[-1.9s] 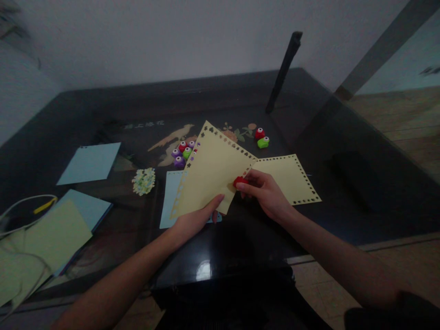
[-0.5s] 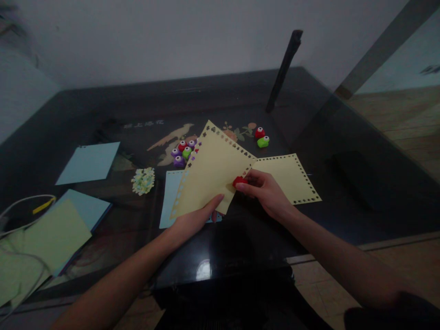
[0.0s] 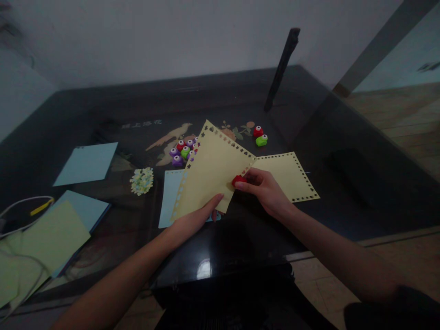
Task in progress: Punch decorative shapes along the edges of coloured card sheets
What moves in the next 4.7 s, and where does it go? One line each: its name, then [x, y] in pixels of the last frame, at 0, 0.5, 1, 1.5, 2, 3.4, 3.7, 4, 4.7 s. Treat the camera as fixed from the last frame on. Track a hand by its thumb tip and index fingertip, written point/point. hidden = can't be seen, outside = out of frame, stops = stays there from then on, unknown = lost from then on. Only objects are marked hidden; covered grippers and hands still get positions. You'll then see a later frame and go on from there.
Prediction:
yellow card sheet with punched edges: [212, 170] [212, 165] [212, 160] [211, 160] [210, 161] [214, 163] [213, 162] [207, 159] [195, 153]
red craft punch: [239, 182] [237, 181] [236, 183] [237, 182] [237, 182] [236, 185] [237, 185] [235, 182] [249, 171]
right hand: [233, 185]/[233, 179] [233, 186]/[235, 178] [232, 189]/[232, 180] [235, 188]/[234, 180] [235, 191]/[234, 180] [233, 195]/[232, 182] [231, 197]/[230, 181] [232, 190]/[232, 180] [252, 161]/[240, 168]

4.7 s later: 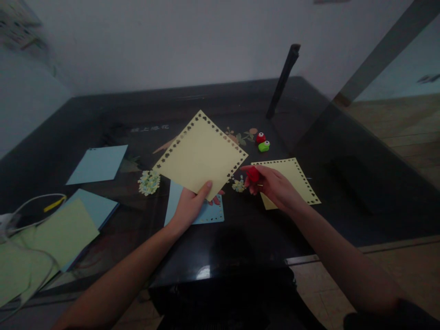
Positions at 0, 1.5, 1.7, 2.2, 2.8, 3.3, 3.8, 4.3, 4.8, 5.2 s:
yellow card sheet with punched edges: [202, 156] [205, 161] [203, 159] [205, 160] [210, 163] [217, 164] [218, 167] [220, 180] [220, 182] [217, 181]
red craft punch: [253, 174] [251, 178] [255, 170] [283, 141] [275, 144] stops
left hand: [214, 182]/[220, 193] [216, 184]/[222, 197] [213, 182]/[220, 194] [215, 184]/[222, 195] [220, 188]/[226, 196] [224, 193]/[230, 203] [225, 193]/[230, 202] [233, 219]/[230, 233] [223, 200]/[225, 198] [226, 204]/[227, 204]
right hand: [256, 165]/[244, 171] [244, 188]/[244, 176] [250, 178]/[249, 169] [278, 145]/[278, 139] [256, 171]/[256, 170] [242, 191]/[244, 190] [242, 190]/[244, 192] [243, 188]/[246, 192] [234, 197]/[235, 198] [232, 201]/[233, 202]

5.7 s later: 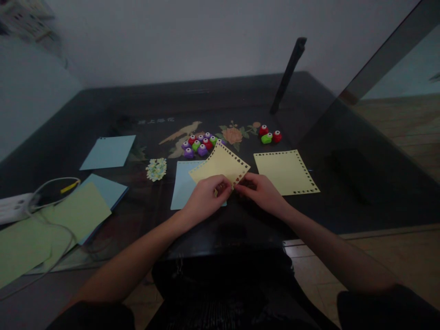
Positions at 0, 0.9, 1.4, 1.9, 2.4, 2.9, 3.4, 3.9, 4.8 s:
yellow card sheet with punched edges: [221, 167] [221, 166] [221, 165] [221, 168] [222, 167] [254, 141] [327, 156] [321, 159] [286, 171]
left hand: [230, 188]/[230, 191] [229, 189]/[229, 191] [230, 188]/[229, 191] [229, 188]/[229, 190] [230, 187]/[229, 189] [219, 170]/[217, 172] [234, 169]/[235, 170] [235, 170]/[236, 170] [261, 177]/[260, 177]
right hand: [235, 187]/[236, 190] [234, 188]/[236, 190] [233, 187]/[236, 189] [233, 187]/[236, 190] [235, 187]/[235, 187] [262, 168]/[260, 166] [323, 177]/[322, 176] [319, 181]/[318, 179] [323, 186]/[316, 177]

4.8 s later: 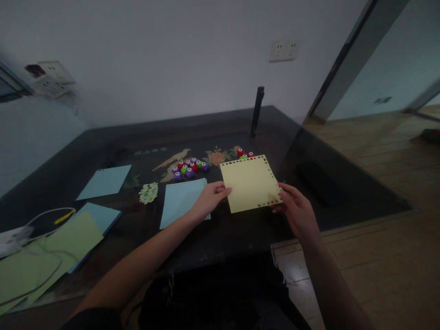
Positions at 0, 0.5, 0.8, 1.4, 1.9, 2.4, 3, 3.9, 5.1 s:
yellow card sheet with punched edges: [250, 183] [262, 175] [261, 182] [259, 185] [258, 186] [259, 187] [259, 186] [265, 184] [265, 184]
left hand: [234, 190]/[235, 191] [244, 179]/[239, 166] [246, 187]/[247, 177] [244, 190]/[243, 184] [243, 190]/[242, 185] [246, 186]/[244, 175] [244, 190]/[243, 179] [178, 191]/[178, 184] [185, 197]/[181, 182]
right hand: [280, 192]/[277, 186] [282, 183]/[285, 174] [282, 185]/[283, 178] [280, 189]/[279, 184] [279, 190]/[278, 186] [282, 187]/[282, 179] [280, 187]/[278, 180] [220, 184]/[216, 181] [201, 191]/[199, 180]

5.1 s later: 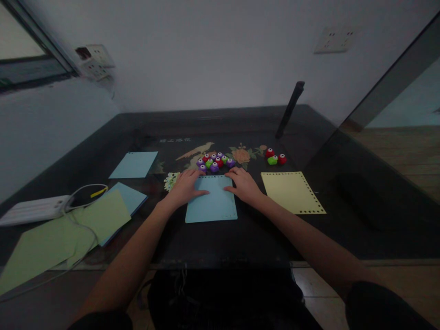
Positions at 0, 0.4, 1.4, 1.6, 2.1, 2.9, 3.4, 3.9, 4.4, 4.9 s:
blue card sheet with punched edges: [212, 197] [212, 197] [211, 185] [213, 181] [219, 166] [252, 150] [257, 150] [257, 148] [261, 160] [256, 160]
purple craft punch: [202, 170] [202, 170] [202, 170] [202, 170] [202, 170] [202, 170] [202, 170] [203, 166] [240, 180] [239, 183]
left hand: [208, 192]/[205, 176] [207, 191]/[206, 175] [199, 173]/[194, 166] [199, 171]/[194, 160] [207, 179]/[206, 182] [194, 170]/[195, 169] [201, 173]/[201, 166] [208, 169]/[204, 163] [244, 179]/[245, 179] [243, 182]/[244, 179]
right hand: [225, 189]/[224, 176] [227, 185]/[225, 174] [227, 190]/[224, 188] [228, 186]/[227, 185] [234, 174]/[232, 171] [255, 168]/[257, 171] [259, 173]/[260, 172] [260, 171]/[259, 170] [257, 173]/[256, 170] [254, 177]/[253, 174]

